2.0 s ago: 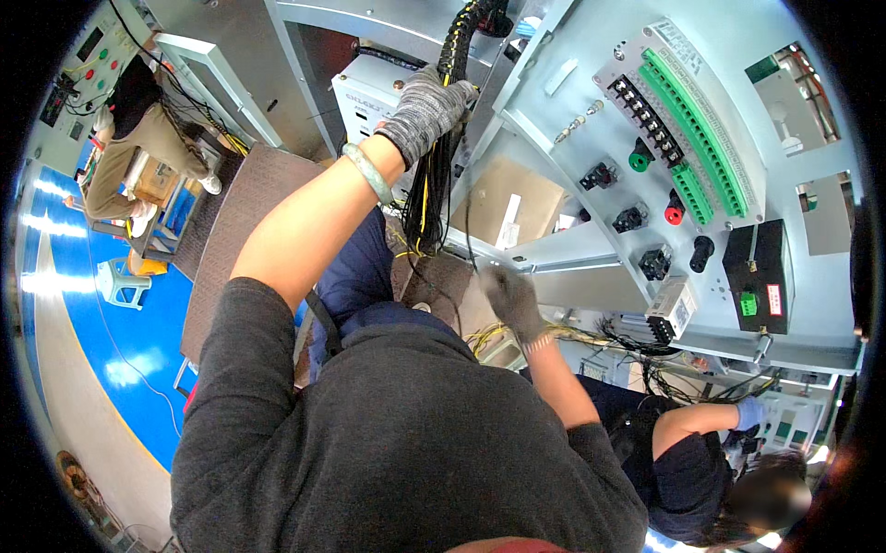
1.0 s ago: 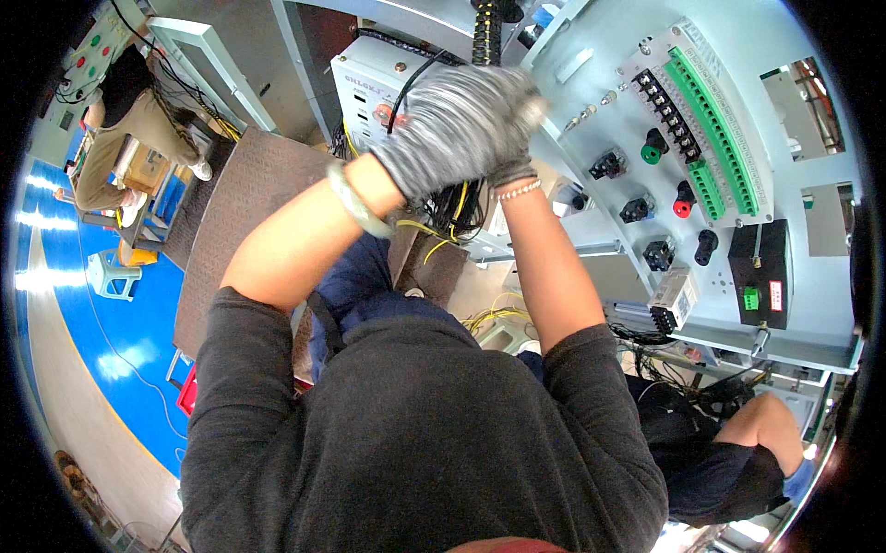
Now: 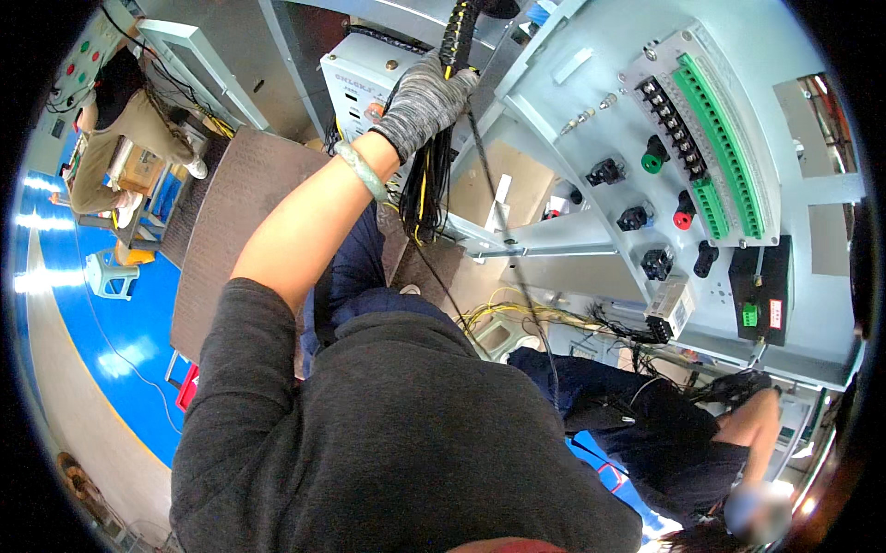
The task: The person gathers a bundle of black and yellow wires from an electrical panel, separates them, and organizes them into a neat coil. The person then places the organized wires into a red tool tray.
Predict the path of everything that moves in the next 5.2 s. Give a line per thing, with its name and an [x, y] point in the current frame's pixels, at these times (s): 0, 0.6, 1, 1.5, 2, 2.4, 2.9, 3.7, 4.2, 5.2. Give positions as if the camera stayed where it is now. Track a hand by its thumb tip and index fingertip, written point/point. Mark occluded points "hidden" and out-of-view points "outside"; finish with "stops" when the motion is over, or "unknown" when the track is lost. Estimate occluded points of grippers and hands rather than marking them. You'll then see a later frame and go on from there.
bundle of black and yellow wires: [438, 118] [462, 109] [468, 111] [466, 126] [448, 113] [454, 117] [465, 108] [467, 118] [441, 116] [461, 114]
black spiral cable wrap strip: [512, 256] [428, 119] [424, 144] [493, 113] [519, 240] [475, 141] [431, 100] [518, 140] [498, 241] [425, 114]
left hand: [471, 74]/[456, 79] [454, 85]/[458, 58] [449, 90]/[444, 106] [486, 88]/[481, 101] [481, 83]/[467, 91] [486, 94]/[479, 96] [452, 92]/[458, 81] [467, 93]/[454, 79] [469, 85]/[458, 97] [449, 104]/[459, 90]
right hand: [516, 376]/[517, 357] [431, 131]/[440, 124] [453, 114]/[468, 114] [491, 72]/[488, 76] [537, 380]/[543, 377] [428, 171]/[447, 147] [456, 105]/[439, 128] [487, 82]/[464, 105] [499, 347]/[499, 332] [452, 146]/[433, 154]

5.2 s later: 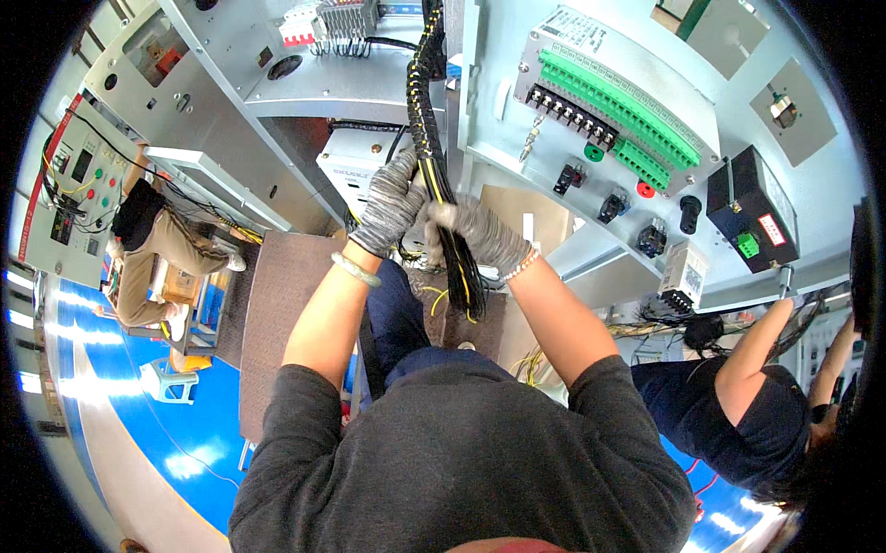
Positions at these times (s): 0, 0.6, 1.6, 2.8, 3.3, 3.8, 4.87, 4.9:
bundle of black and yellow wires: [435, 177] [454, 166] [437, 177] [450, 169] [442, 190] [442, 187] [454, 195] [453, 194]
black spiral cable wrap strip: [408, 187] [476, 178] [537, 296] [474, 186] [496, 209] [535, 298] [408, 209] [410, 208]
left hand: [424, 172]/[429, 156] [492, 198]/[481, 183] [457, 159]/[448, 164] [495, 206]/[481, 196] [451, 171]/[457, 171] [461, 174]/[454, 174] [413, 195]/[421, 206] [413, 194]/[420, 207]
right hand: [432, 207]/[423, 218] [469, 146]/[453, 155] [583, 426]/[586, 419] [450, 165]/[438, 167] [481, 190]/[487, 174] [537, 359]/[539, 344] [444, 215]/[457, 207] [443, 214]/[459, 203]

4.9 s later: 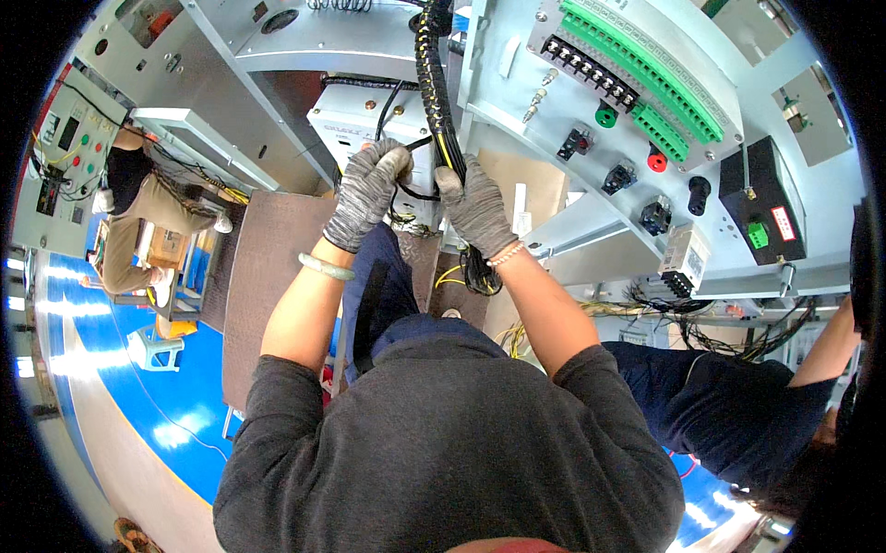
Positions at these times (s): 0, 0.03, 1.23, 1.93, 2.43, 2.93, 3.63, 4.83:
bundle of black and yellow wires: [450, 155] [448, 154] [430, 159] [441, 169] [454, 177] [431, 175] [347, 254] [280, 224]
black spiral cable wrap strip: [400, 166] [403, 165] [545, 255] [492, 203] [428, 178] [450, 204] [387, 291] [342, 263]
left hand: [407, 152]/[414, 164] [406, 150]/[413, 165] [448, 145]/[442, 151] [446, 160]/[452, 144] [428, 156]/[436, 151] [441, 138]/[431, 151] [346, 71]/[335, 117] [271, 54]/[268, 101]
right hand: [438, 175]/[452, 167] [437, 174]/[454, 163] [555, 299]/[559, 274] [428, 223]/[437, 193] [454, 226]/[467, 214] [467, 296]/[482, 259] [522, 331]/[522, 323] [530, 323]/[532, 319]

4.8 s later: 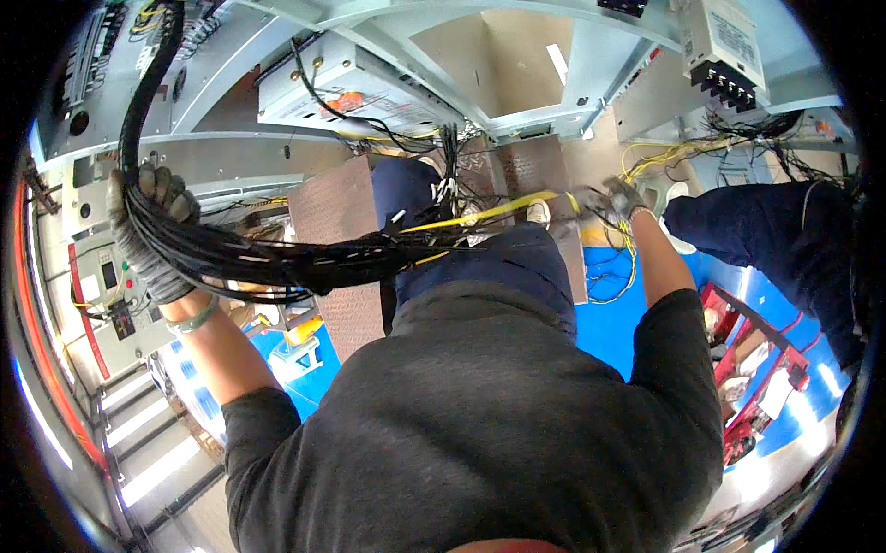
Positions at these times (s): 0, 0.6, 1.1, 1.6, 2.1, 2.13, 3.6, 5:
bundle of black and yellow wires: [215, 257] [231, 231] [236, 231] [260, 195] [224, 230] [225, 237] [294, 138] [353, 74]
black spiral cable wrap strip: [291, 249] [298, 231] [295, 200] [358, 179] [298, 170] [298, 175] [267, 159] [317, 96]
left hand: [115, 177]/[140, 197] [134, 158]/[158, 170] [127, 168]/[156, 177] [145, 142]/[175, 143] [103, 161]/[120, 173] [106, 167]/[123, 179] [254, 99]/[279, 109] [334, 107]/[333, 92]
right hand: [603, 194]/[605, 188] [333, 271]/[332, 214] [523, 204]/[523, 199] [462, 194]/[449, 188] [529, 173]/[523, 159] [541, 174]/[536, 161] [305, 182]/[298, 135] [343, 56]/[328, 69]

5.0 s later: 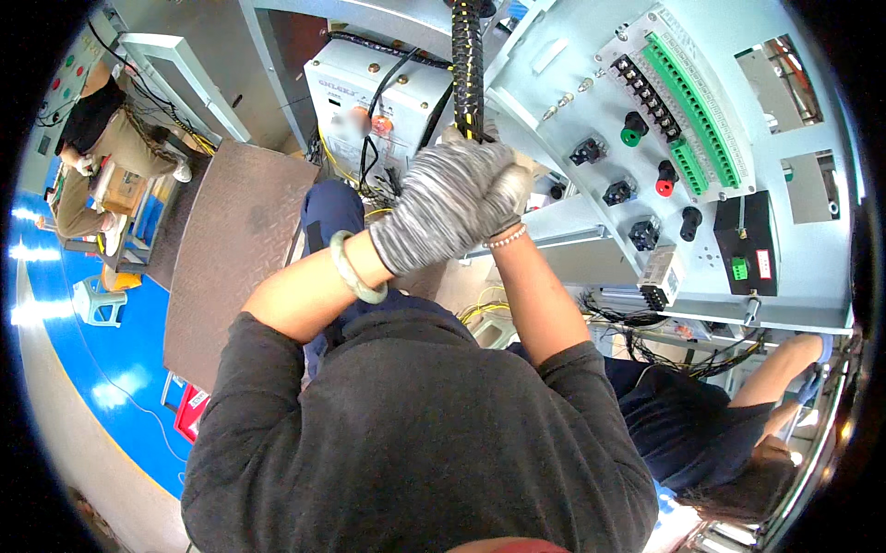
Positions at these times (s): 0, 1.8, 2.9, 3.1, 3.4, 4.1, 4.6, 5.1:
bundle of black and yellow wires: [469, 141] [454, 148] [468, 144] [458, 143] [438, 140] [462, 155] [468, 148] [472, 151]
black spiral cable wrap strip: [498, 159] [429, 151] [509, 157] [509, 177] [509, 284] [440, 167] [429, 147] [520, 179]
left hand: [510, 182]/[505, 167] [446, 147]/[467, 118] [464, 136]/[449, 120] [473, 132]/[476, 134] [461, 130]/[452, 136] [463, 162]/[473, 129] [433, 164]/[430, 159] [479, 160]/[475, 144]
right hand: [477, 123]/[460, 120] [429, 177]/[435, 162] [494, 125]/[478, 113] [522, 150]/[530, 130] [533, 390]/[538, 374] [443, 196]/[453, 178] [448, 165]/[448, 173] [490, 140]/[466, 144]

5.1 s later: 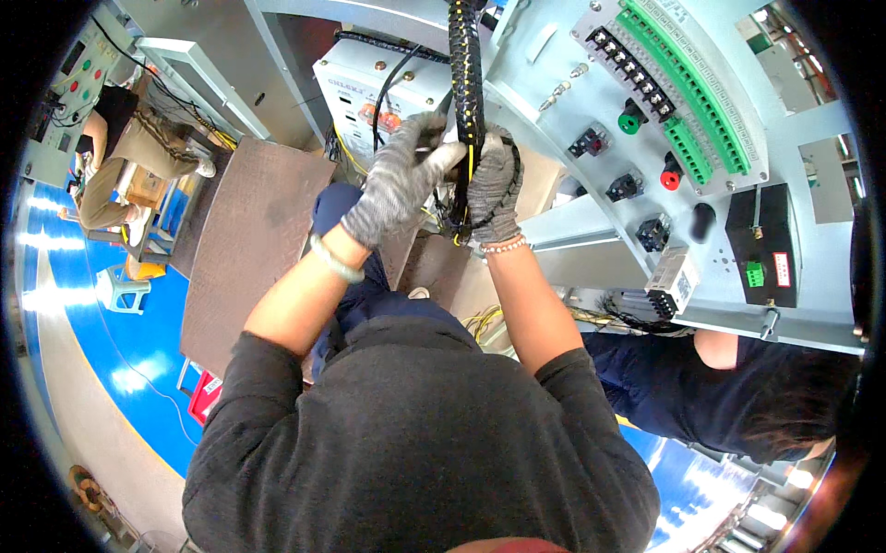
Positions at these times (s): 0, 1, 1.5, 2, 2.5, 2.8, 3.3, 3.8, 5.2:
bundle of black and yellow wires: [469, 145] [431, 149] [465, 159] [472, 154] [454, 149] [451, 149] [463, 158] [479, 151] [534, 51]
black spiral cable wrap strip: [515, 173] [505, 265] [435, 168] [494, 177] [511, 249] [535, 289] [439, 189] [425, 179] [490, 95]
left hand: [469, 154]/[468, 138] [456, 144]/[455, 130] [439, 146]/[439, 137] [489, 205]/[484, 185] [468, 147]/[466, 152] [474, 152]/[462, 144] [467, 169]/[479, 140] [414, 187]/[416, 181] [485, 28]/outside
right hand: [486, 133]/[464, 138] [507, 335]/[514, 324] [452, 170]/[443, 178] [474, 141]/[469, 127] [518, 293]/[521, 283] [551, 418]/[553, 415] [448, 206]/[467, 172] [463, 166]/[473, 169] [525, 74]/[555, 98]

